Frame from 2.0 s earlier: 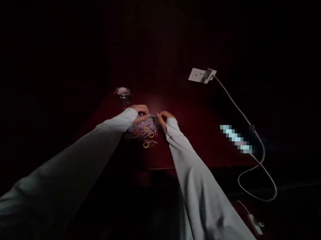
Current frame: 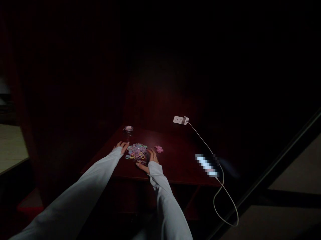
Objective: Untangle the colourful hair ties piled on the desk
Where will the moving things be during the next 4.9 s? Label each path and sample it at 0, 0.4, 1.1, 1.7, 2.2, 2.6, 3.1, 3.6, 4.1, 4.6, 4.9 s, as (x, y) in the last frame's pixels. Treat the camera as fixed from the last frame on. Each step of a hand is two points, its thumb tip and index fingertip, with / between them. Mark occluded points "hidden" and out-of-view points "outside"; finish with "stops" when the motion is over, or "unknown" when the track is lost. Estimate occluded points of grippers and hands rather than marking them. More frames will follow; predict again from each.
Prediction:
left hand: (127, 143)/(127, 143) (134, 161)/(124, 149) (135, 158)/(132, 143) (137, 150)/(137, 146) (135, 149)/(137, 149) (134, 148)/(138, 148) (134, 150)/(137, 147) (131, 152)/(130, 147) (128, 156)/(127, 153) (130, 156)/(133, 150) (135, 154)/(138, 151)
right hand: (138, 163)/(147, 150) (138, 161)/(147, 156) (140, 160)/(144, 148) (144, 155)/(145, 149) (148, 159)/(143, 157) (149, 157)/(144, 158) (139, 159)/(136, 156) (139, 159)/(139, 153) (147, 165)/(147, 156) (144, 163)/(141, 153) (143, 162)/(142, 154)

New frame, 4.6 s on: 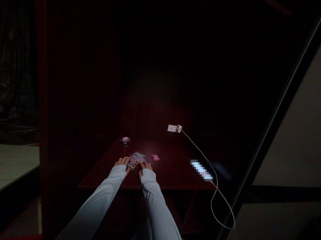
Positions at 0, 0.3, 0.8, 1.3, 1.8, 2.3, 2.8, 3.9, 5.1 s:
left hand: (127, 164)/(130, 158) (132, 162)/(135, 159) (132, 157)/(134, 152) (133, 160)/(137, 154) (134, 158)/(136, 155) (130, 151)/(130, 149) (132, 151)/(132, 150) (134, 158)/(136, 153) (133, 152)/(135, 150)
right hand: (142, 170)/(138, 160) (141, 170)/(139, 162) (138, 166)/(140, 156) (138, 163)/(140, 155) (141, 161)/(141, 157) (142, 158)/(140, 157) (141, 155)/(140, 156) (138, 161)/(141, 155) (149, 153)/(146, 153)

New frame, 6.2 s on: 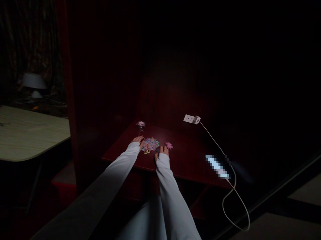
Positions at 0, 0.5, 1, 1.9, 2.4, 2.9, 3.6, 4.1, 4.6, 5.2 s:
left hand: (142, 141)/(145, 138) (144, 149)/(146, 146) (144, 145)/(147, 141) (146, 144)/(149, 138) (145, 143)/(148, 139) (144, 142)/(144, 138) (146, 143)/(147, 140) (143, 144)/(149, 141) (145, 142)/(147, 141) (144, 141)/(149, 141)
right hand: (158, 154)/(157, 148) (150, 155)/(148, 146) (155, 152)/(161, 145) (149, 152)/(150, 144) (151, 152)/(152, 144) (148, 152)/(148, 145) (149, 150)/(150, 142) (150, 150)/(150, 143) (150, 151)/(150, 144) (152, 149)/(152, 140)

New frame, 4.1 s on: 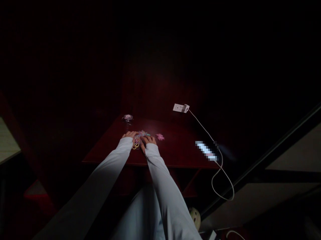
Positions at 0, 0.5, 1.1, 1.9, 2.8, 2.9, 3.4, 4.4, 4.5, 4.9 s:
left hand: (132, 140)/(138, 136) (133, 138)/(136, 137) (133, 137)/(139, 136) (134, 126)/(135, 129) (139, 129)/(140, 130) (139, 129)/(140, 131) (138, 126)/(140, 131) stops
right hand: (140, 145)/(140, 138) (140, 146)/(139, 139) (143, 144)/(142, 135) (142, 136)/(140, 131) (142, 140)/(142, 135) (141, 140)/(142, 138) (143, 134)/(143, 134) (138, 140)/(137, 137) (140, 138)/(138, 137) (142, 131)/(143, 131)

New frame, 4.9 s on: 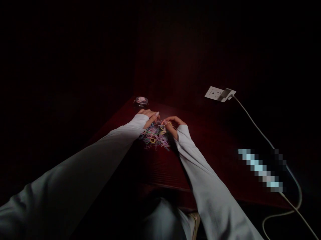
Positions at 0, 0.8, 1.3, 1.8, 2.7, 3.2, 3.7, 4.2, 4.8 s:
thick yellow hair tie: (162, 127) (149, 159) stops
left hand: (157, 112)/(159, 120) (157, 113)/(159, 120) (157, 113)/(159, 120) (157, 112)/(159, 120) (159, 117)/(158, 122) (158, 119)/(157, 122) stops
right hand: (162, 121)/(162, 122) (162, 120)/(161, 122) (158, 128)/(157, 128) (165, 129)/(168, 128) (161, 135)/(159, 134) (152, 141)/(154, 141) (155, 139)/(155, 139) stops

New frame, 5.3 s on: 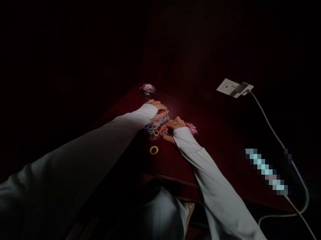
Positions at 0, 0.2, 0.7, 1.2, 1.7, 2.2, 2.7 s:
pile of colourful hair ties: (157, 127) (157, 127) (157, 127) (157, 127) (157, 127) (157, 127) (166, 129)
small pink hair tie: hidden (161, 133) (170, 123) (172, 123) (198, 122) hidden hidden
left hand: (166, 112)/(165, 114) (167, 112)/(165, 114) (172, 115)/(168, 121) (172, 116)/(165, 122) (172, 113)/(166, 120) (170, 109)/(167, 118) (164, 106)/(164, 111)
right hand: (159, 133)/(159, 131) (160, 132)/(160, 131) (167, 124)/(169, 124) (170, 123)/(172, 123) (198, 125)/(197, 125) (202, 115)/(200, 119) (163, 113)/(163, 106)

